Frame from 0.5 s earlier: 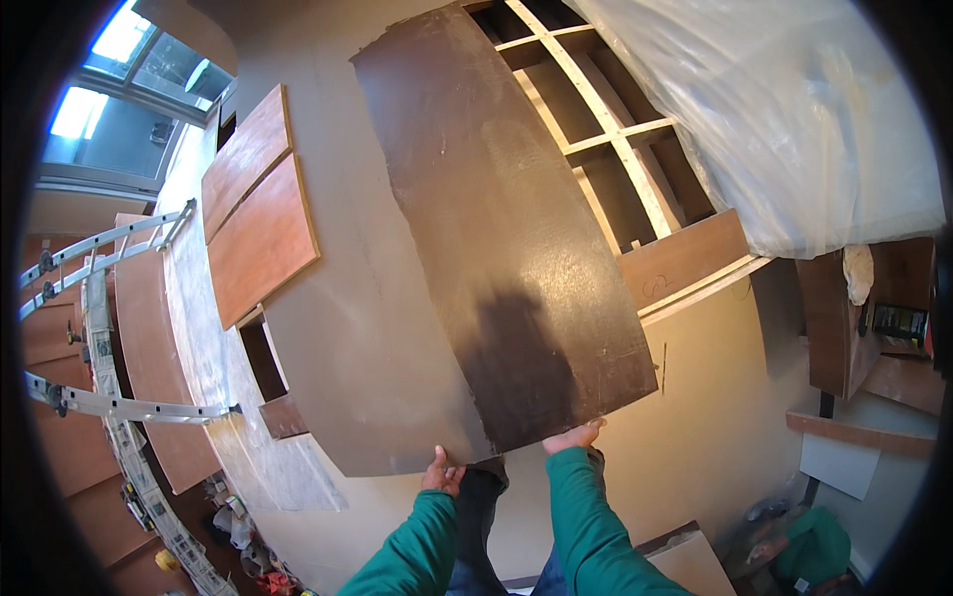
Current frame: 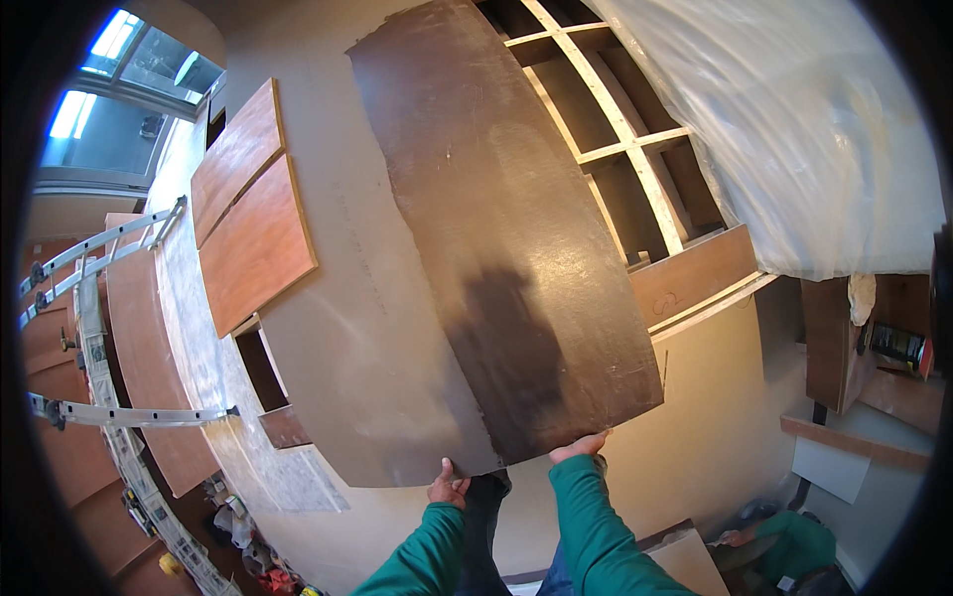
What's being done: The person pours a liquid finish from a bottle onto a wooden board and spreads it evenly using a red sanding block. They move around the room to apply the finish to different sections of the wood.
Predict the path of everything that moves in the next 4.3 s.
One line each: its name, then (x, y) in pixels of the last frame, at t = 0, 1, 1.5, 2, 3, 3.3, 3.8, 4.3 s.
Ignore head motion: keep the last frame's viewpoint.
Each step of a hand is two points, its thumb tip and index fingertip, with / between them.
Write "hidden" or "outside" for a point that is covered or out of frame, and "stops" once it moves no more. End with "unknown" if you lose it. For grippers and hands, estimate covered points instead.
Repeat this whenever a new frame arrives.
large two-tone brown sheet: (405, 223) (400, 243) (405, 263) (357, 147) stops
left hand: (442, 459)/(446, 462) (419, 446)/(425, 448) (429, 452)/(432, 455) (445, 524)/(452, 531) outside outside unknown
right hand: (609, 430)/(589, 419) (588, 421)/(567, 403) (596, 417)/(578, 402) (687, 421)/(668, 429) (576, 522)/(598, 512) (580, 528)/(602, 523) outside (450, 494)/(470, 489)

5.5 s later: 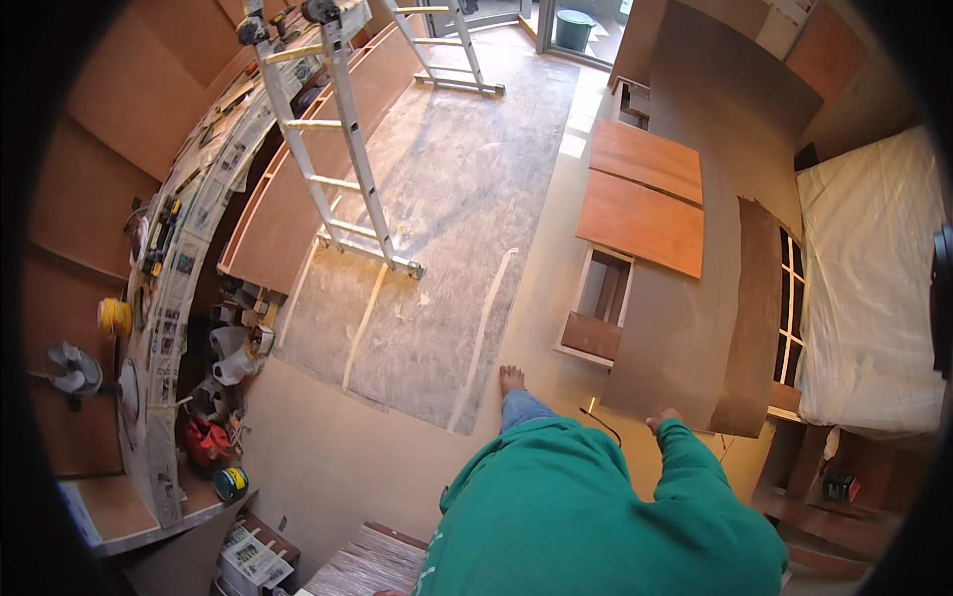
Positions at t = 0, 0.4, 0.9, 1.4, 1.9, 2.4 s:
left hand: (393, 589)/(391, 584) (377, 432)/(374, 441) (325, 286)/(322, 281) (494, 120)/(498, 118) (467, 117)/(464, 120) (492, 98)/(487, 101)
right hand: (647, 418)/(658, 419) (567, 252)/(576, 262) (613, 372)/(617, 379) (587, 256)/(597, 273) (673, 224)/(689, 233) (676, 227)/(684, 235)

